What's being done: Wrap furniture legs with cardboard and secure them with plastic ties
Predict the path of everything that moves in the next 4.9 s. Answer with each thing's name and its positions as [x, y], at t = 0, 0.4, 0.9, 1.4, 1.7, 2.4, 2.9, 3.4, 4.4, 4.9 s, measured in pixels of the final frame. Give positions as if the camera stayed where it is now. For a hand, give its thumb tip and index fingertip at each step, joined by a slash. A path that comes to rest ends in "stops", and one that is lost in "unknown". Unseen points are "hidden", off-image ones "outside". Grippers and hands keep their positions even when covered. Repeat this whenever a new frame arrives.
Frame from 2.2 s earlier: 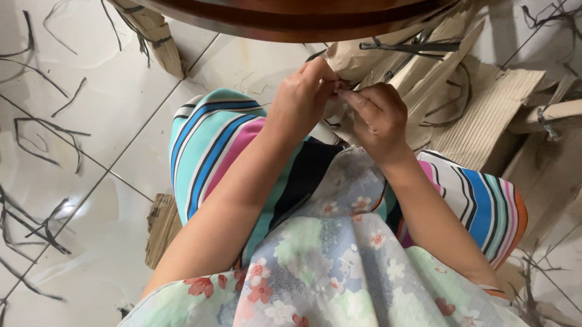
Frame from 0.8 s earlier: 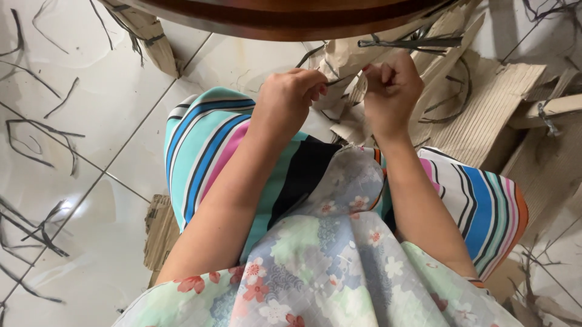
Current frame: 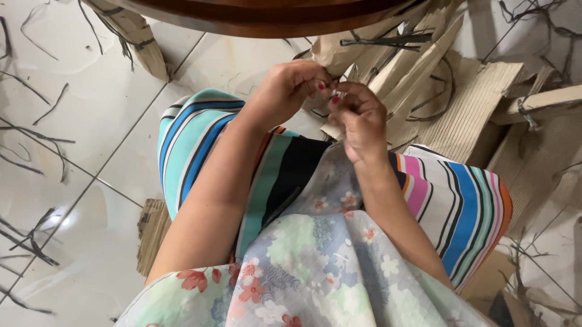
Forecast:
black plastic tie: [336, 87] [339, 82] [360, 63] [362, 63] [357, 58] [355, 61] [352, 59] [353, 61] [348, 68] [354, 68]
left hand: [313, 82]/[326, 92] [318, 79]/[328, 85] [356, 65]/[350, 70] [347, 64]/[347, 61] [358, 72]/[356, 68] [335, 58]/[343, 52] [346, 80]/[342, 49] [345, 72]/[334, 38] [345, 76]/[324, 60] [345, 82]/[349, 70]
right hand: [332, 109]/[338, 88] [329, 104]/[337, 86] [361, 83]/[364, 77] [365, 79]/[364, 78] [361, 64]/[356, 66] [370, 68]/[358, 68] [365, 69]/[358, 62] [363, 67]/[358, 67] [354, 73]/[356, 69] [366, 71]/[361, 65]

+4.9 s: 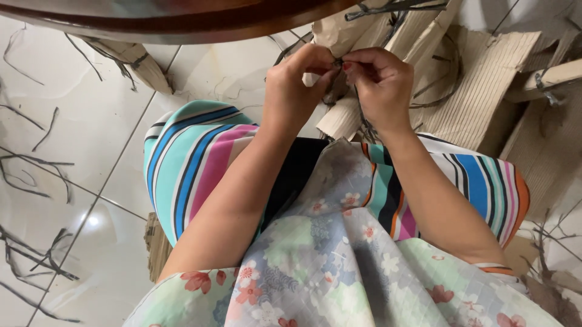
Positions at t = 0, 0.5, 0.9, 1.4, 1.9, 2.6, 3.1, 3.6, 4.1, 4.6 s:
black plastic tie: [337, 62] [338, 60] [343, 58] [341, 58] [334, 53] [337, 58] [333, 54] [324, 50] [331, 52] [330, 55]
left hand: [329, 78]/[330, 66] [323, 63]/[334, 62] [330, 64]/[340, 71] [333, 58]/[327, 60] [327, 68]/[315, 46] [338, 66]/[328, 58] [321, 44]/[316, 48] [323, 68]/[302, 42] [330, 62]/[307, 30] [329, 65]/[299, 38]
right hand: [351, 63]/[345, 57] [342, 65]/[343, 58] [345, 61]/[349, 59] [345, 56]/[345, 61] [337, 73]/[340, 73] [349, 53]/[345, 60] [352, 63]/[333, 59] [348, 60]/[331, 54] [344, 59]/[337, 56] [340, 61]/[336, 59]

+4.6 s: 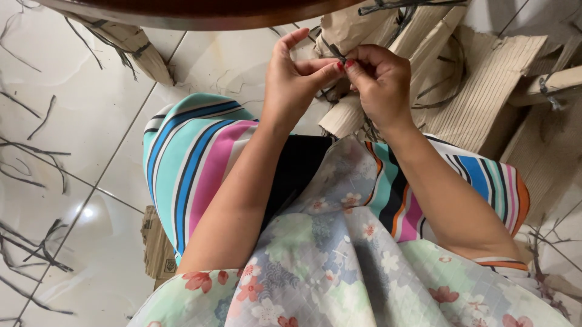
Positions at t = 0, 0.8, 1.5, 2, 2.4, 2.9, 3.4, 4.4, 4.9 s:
black plastic tie: hidden hidden [361, 86] [390, 77] [387, 81] [390, 76] [426, 89] hidden hidden
left hand: [338, 65]/[308, 36] [334, 64]/[313, 53] [332, 131]/[326, 114] [331, 116]/[323, 98] [384, 111]/[382, 100] [372, 112]/[376, 110] [386, 122]/[388, 107] [389, 128]/[381, 87] [396, 136]/[375, 91]
right hand: [349, 62]/[345, 59] [364, 57]/[364, 59] [357, 94]/[367, 89] [390, 56]/[389, 59] [406, 52]/[394, 54] [419, 52]/[413, 56] [435, 100]/[422, 86] [405, 97]/[390, 73] [379, 91]/[380, 51]

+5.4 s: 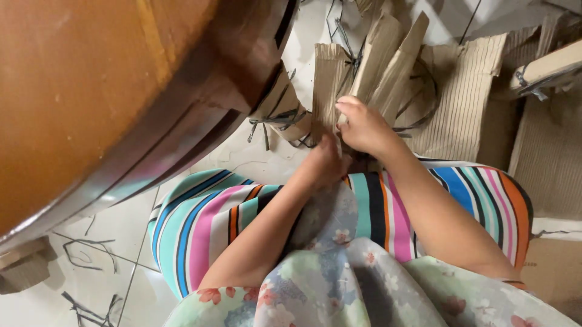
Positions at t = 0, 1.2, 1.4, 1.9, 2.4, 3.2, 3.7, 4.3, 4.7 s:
black plastic tie: hidden [363, 119] [367, 137] [346, 108] [351, 55] [310, 97] [315, 106] [286, 137] [289, 120]
left hand: [353, 148]/[334, 123] [332, 113]/[343, 112] [336, 115]/[346, 111] [341, 170]/[326, 138] [232, 135]/[220, 112] [250, 139]/[250, 134] [266, 145]/[269, 147] [275, 153]/[281, 151] [282, 137]/[287, 140]
right hand: [341, 127]/[336, 110] [397, 120]/[384, 117] [391, 144]/[394, 147] [357, 100]/[354, 100] [367, 60]/[364, 59] [303, 100]/[303, 99] [318, 106]/[322, 108] [271, 131]/[294, 127] [286, 105]/[311, 89]

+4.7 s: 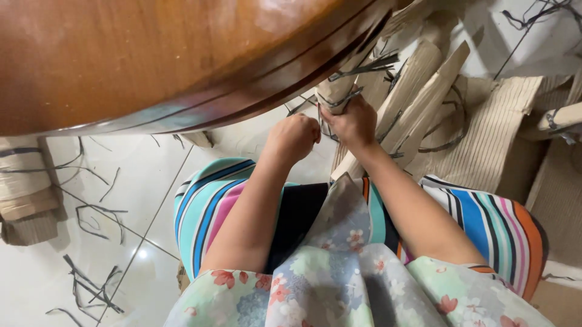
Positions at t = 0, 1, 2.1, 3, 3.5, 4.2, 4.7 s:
black plastic tie: [320, 123] [361, 107] [342, 110] [342, 117] [343, 101] [352, 103] [349, 107]
left hand: [311, 137]/[315, 141] [350, 121]/[360, 112] [343, 101]/[343, 99] [342, 121]/[343, 118] [326, 106]/[332, 105] [348, 108]/[348, 107] [352, 105]/[349, 103]
right hand: [320, 108]/[345, 96] [361, 129]/[358, 133] [352, 111]/[342, 113] [348, 121]/[344, 115] [374, 96]/[371, 95] [371, 97]/[371, 93] [354, 123]/[360, 111]

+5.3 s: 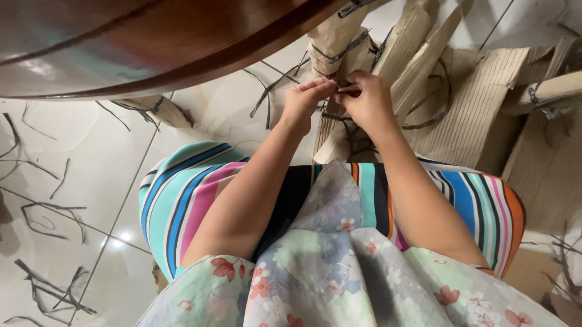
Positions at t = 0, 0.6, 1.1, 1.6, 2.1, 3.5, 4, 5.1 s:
black plastic tie: [340, 86] [334, 80] [330, 77] stops
left hand: [337, 81]/[333, 77] [333, 75]/[328, 82] [329, 79]/[325, 83] [329, 78]/[325, 78] [329, 75]/[325, 75] [324, 75]/[319, 81] [323, 78]/[322, 82] [323, 81]/[324, 86]
right hand: [336, 96]/[343, 83] [336, 82]/[335, 75] [335, 81]/[333, 78] [331, 74]/[335, 72] [335, 76]/[339, 71] [321, 85]/[335, 78] [329, 80]/[332, 77] [330, 80]/[335, 77]

